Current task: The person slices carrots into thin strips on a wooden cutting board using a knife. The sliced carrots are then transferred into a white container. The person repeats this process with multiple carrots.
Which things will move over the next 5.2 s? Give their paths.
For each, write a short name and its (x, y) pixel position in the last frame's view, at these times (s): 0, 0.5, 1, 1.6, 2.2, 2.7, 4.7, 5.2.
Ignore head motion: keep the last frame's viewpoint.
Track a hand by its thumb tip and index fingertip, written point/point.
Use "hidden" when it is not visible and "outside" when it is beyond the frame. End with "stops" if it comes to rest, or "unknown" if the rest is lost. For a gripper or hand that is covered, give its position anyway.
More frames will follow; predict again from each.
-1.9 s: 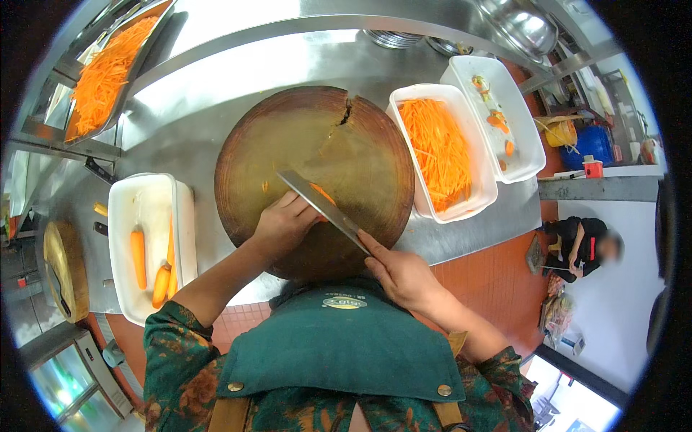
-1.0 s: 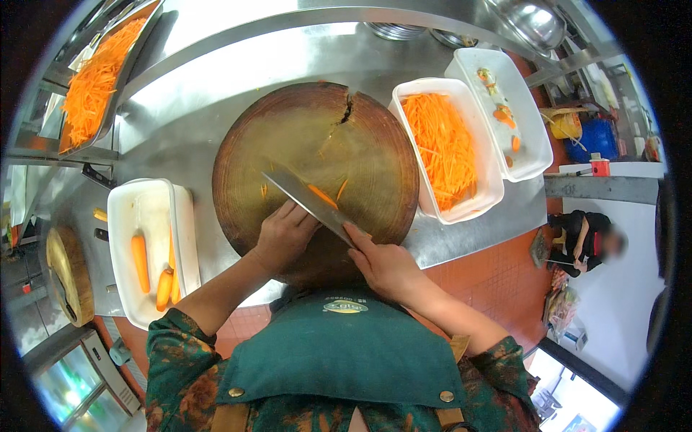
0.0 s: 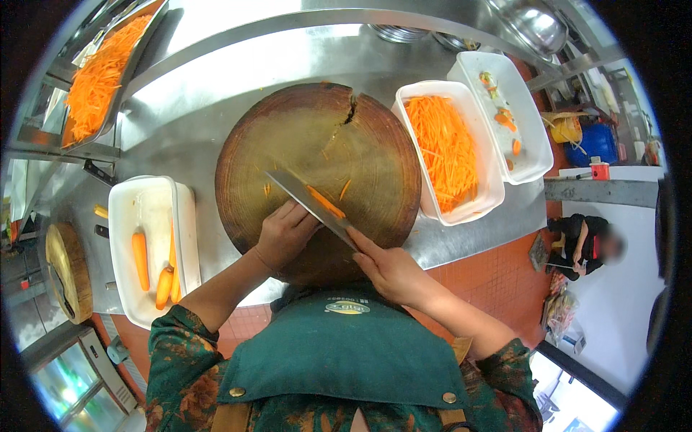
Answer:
steel cleaver with dark handle: (319, 210) (313, 203) (312, 210) (312, 208) (303, 200) (306, 203) (297, 209) (301, 206)
left hand: (317, 223)/(322, 212) (317, 224)/(321, 213) (315, 224)/(320, 214) (314, 223)/(319, 215) (312, 226)/(319, 214) (312, 224)/(320, 214) (304, 231)/(314, 219) (302, 232)/(312, 220)
right hand: (356, 258)/(352, 227) (346, 250)/(345, 222) (350, 257)/(344, 226) (348, 253)/(345, 226) (341, 244)/(336, 217) (341, 248)/(338, 223) (333, 250)/(330, 226) (333, 250)/(332, 226)

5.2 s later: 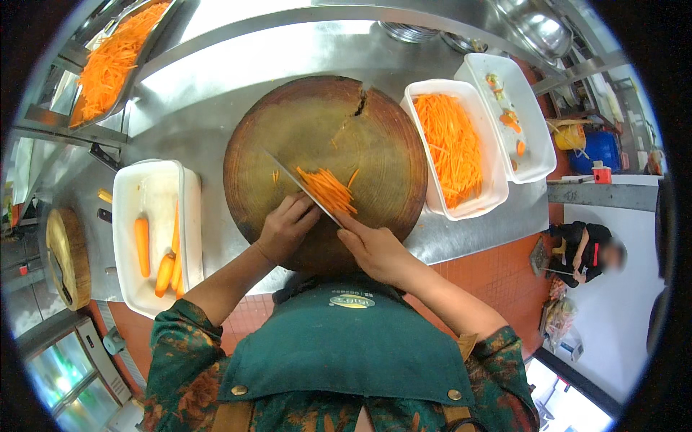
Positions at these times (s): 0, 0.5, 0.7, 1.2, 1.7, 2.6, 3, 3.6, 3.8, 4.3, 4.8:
steel cleaver with dark handle: (309, 194) (312, 204) (306, 198) (315, 197) (315, 209) (310, 200) (314, 195) (368, 200) (351, 210) (483, 195) (493, 194)
bunch of thin carrot strips: (328, 192) (328, 195) (330, 194) (329, 191) (330, 195) (329, 192) (334, 191) (327, 191) (317, 185) (450, 141) hidden
left hand: (308, 221)/(319, 209) (307, 220)/(316, 210) (308, 220)/(317, 210) (306, 219)/(315, 208) (303, 222)/(311, 210) (304, 220)/(309, 208) (303, 217)/(310, 206) (331, 203)/(298, 183) (336, 195)/(300, 176) (454, 150)/(444, 124) (477, 177)/(473, 142)
right hand: (340, 239)/(339, 216) (346, 244)/(343, 222) (340, 237)/(337, 216) (341, 235)/(337, 212) (341, 238)/(335, 216) (337, 235)/(332, 218) (346, 224)/(341, 234) (402, 231)/(398, 262) (383, 228)/(384, 260) (499, 229)/(479, 255) (507, 228)/(487, 234)

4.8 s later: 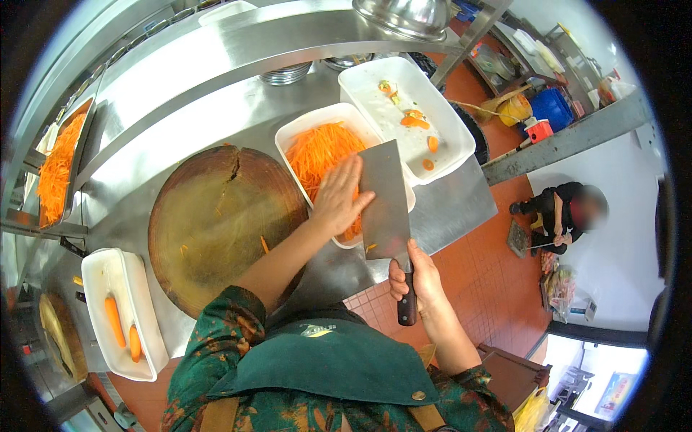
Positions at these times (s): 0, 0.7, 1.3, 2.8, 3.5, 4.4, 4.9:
steel cleaver with dark handle: (386, 207) (372, 208) (346, 224) (294, 229) (243, 241) (264, 251) (251, 220)
thick peeled carrot: (115, 321) (115, 321) (115, 321) (115, 321) (116, 289) (204, 263) (203, 265)
left hand: (372, 195)/(360, 160) (381, 216)/(396, 175) (307, 136)/(300, 118) (126, 274)/(108, 273) (136, 276)/(118, 267) (240, 257)/(222, 233) (240, 257)/(222, 232)
right hand: (413, 238)/(393, 250) (394, 238)/(389, 207) (391, 263)/(385, 245) (338, 251)/(341, 268) (271, 269)/(281, 284) (297, 282)/(293, 272) (283, 248)/(285, 265)

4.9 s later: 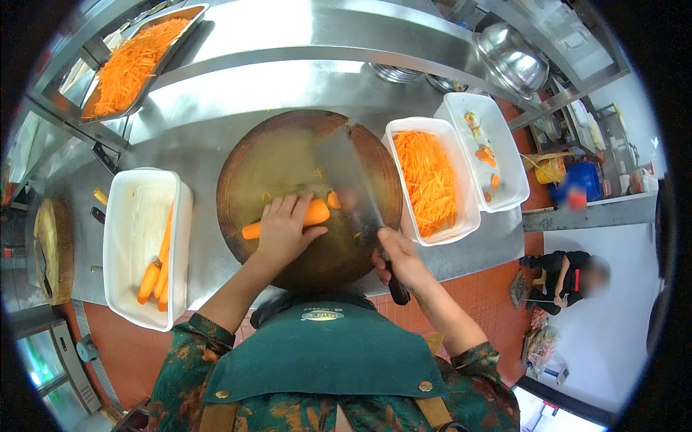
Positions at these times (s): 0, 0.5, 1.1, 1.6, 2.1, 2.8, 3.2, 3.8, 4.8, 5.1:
steel cleaver with dark handle: (355, 192) (436, 224) (417, 219) (358, 208) (320, 229) (326, 251) (311, 236) (314, 244) (311, 241) (289, 221)
carrot end piece: (334, 200) (346, 181) hidden hidden hidden hidden hidden hidden hidden hidden
left hand: (318, 225)/(312, 195) (351, 180)/(348, 171) (347, 168)/(339, 138) (297, 234)/(307, 214) (309, 251)/(317, 239) (307, 259)/(314, 251) (308, 257)/(316, 249) (307, 256)/(313, 248) (306, 258)/(312, 245) (311, 253)/(313, 243)
right hand: (381, 228)/(371, 244) (447, 265)/(430, 273) (439, 256)/(425, 271) (389, 236)/(376, 237) (364, 264)/(354, 243) (381, 295)/(370, 271) (357, 273)/(349, 252) (368, 287)/(358, 265) (362, 283)/(353, 260) (331, 256)/(324, 235)

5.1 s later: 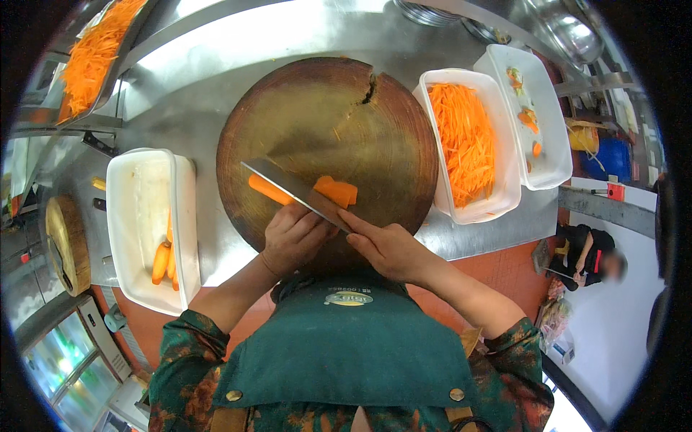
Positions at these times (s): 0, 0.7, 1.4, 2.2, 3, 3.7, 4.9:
steel cleaver with dark handle: (302, 195) (298, 198) (319, 217) (321, 220) (309, 214) (289, 192) (298, 197)
left hand: (328, 228)/(330, 218) (327, 228)/(328, 216) (327, 228)/(328, 216) (326, 229)/(324, 215) (323, 228)/(319, 217) stops
right hand: (352, 238)/(343, 208) (348, 246)/(342, 216) (375, 268)/(365, 238) (380, 274)/(369, 242) (367, 266)/(356, 233) (331, 234)/(327, 208) (346, 242)/(341, 217)

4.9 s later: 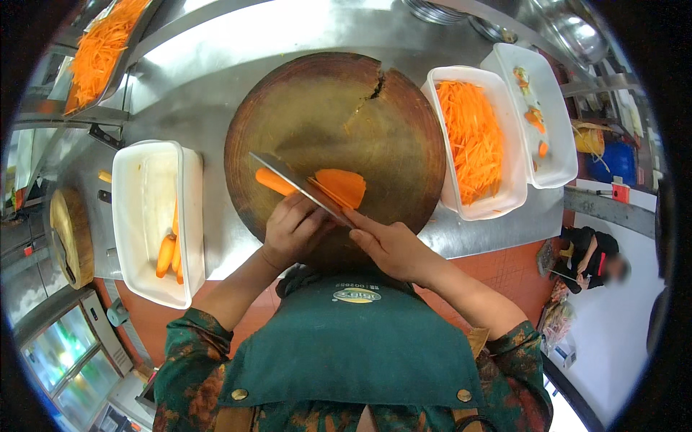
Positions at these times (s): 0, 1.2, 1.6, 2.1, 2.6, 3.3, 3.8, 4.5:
steel cleaver with dark handle: (307, 192) (296, 189) (327, 201) (319, 211) (292, 184) (331, 201) (331, 201) (333, 222)
left hand: (328, 222)/(325, 210) (321, 220)/(319, 207) (322, 220)/(321, 209) (320, 222)/(319, 210) (321, 220)/(320, 209) (314, 213)/(318, 202) (319, 213)/(324, 204) (313, 219)/(319, 214)
right hand: (354, 238)/(349, 213) (342, 235)/(337, 212) (367, 241)/(360, 218) (372, 267)/(363, 232) (331, 225)/(328, 196) (377, 246)/(367, 225) (383, 246)/(372, 223) (390, 279)/(382, 247)

